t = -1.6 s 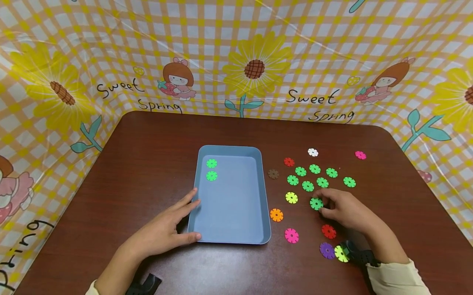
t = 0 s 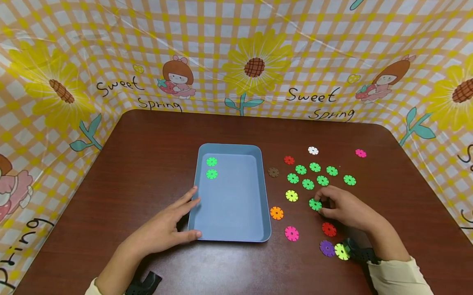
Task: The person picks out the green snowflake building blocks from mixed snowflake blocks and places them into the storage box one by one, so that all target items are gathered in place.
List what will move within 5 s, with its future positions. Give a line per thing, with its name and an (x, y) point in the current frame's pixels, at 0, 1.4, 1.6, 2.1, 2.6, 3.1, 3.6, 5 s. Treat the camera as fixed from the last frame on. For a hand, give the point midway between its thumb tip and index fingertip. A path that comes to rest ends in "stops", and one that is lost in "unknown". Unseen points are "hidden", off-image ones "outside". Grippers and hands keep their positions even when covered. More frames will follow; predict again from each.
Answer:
green snowflake block: (316, 204) (316, 203) (316, 203) (315, 200) (305, 190) (290, 184) (272, 177) (223, 175)
right hand: (327, 205) (326, 204) (326, 205) (325, 202) (314, 192) (303, 185) (285, 180) (237, 175)

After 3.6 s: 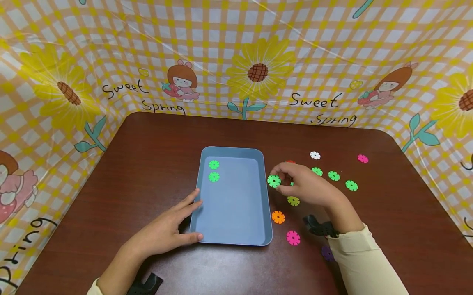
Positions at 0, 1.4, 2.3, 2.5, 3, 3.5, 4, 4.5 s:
green snowflake block: (274, 181) (226, 178) (214, 186) (214, 188) stops
right hand: (287, 183) (239, 178) (228, 187) (228, 189) (228, 192) (227, 191) (227, 190) (231, 184)

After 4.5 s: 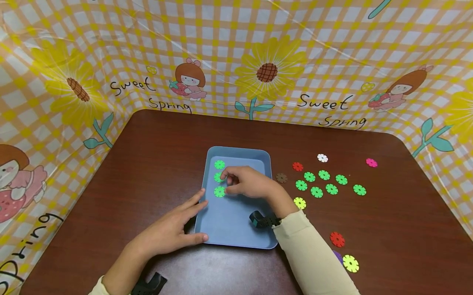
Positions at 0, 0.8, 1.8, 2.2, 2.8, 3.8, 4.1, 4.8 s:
green snowflake block: (317, 192) (317, 192) (317, 192) (317, 192) (317, 192) (318, 194) (317, 193) (296, 180)
right hand: (237, 185) (277, 175) (327, 189) (325, 192) (326, 193) (327, 195) (326, 194) (307, 183)

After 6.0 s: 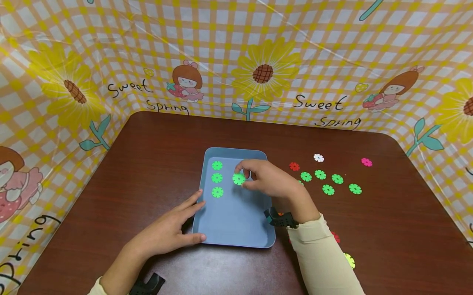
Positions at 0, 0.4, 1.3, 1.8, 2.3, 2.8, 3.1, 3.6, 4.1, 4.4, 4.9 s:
green snowflake block: (239, 179) (225, 187) (220, 203) (217, 207) stops
right hand: (251, 180) (239, 187) (234, 204) (231, 208) (230, 207) (231, 203) (238, 193) (265, 181) (296, 178) (306, 179) (308, 184)

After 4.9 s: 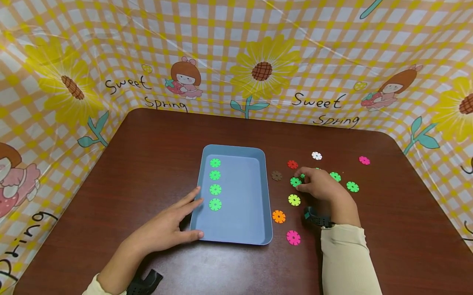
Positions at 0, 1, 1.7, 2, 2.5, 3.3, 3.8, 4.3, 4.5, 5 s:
green snowflake block: (295, 182) (293, 181) (292, 182) (291, 179) (279, 174) (243, 191) (224, 210) (218, 217) (215, 219) (213, 220)
right hand: (306, 182) (305, 183) (304, 183) (302, 180) (292, 175) (256, 193) (237, 210) (231, 217) (230, 219) (227, 220)

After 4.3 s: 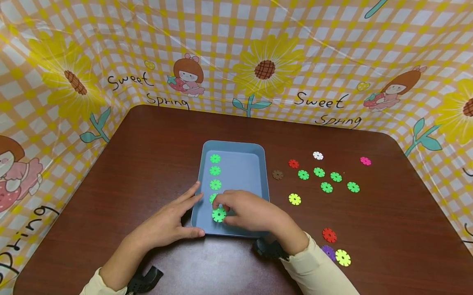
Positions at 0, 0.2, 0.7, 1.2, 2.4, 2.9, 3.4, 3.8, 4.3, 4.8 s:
right hand: (232, 215) (230, 217) (228, 218) (228, 216) (297, 171) (315, 172) stops

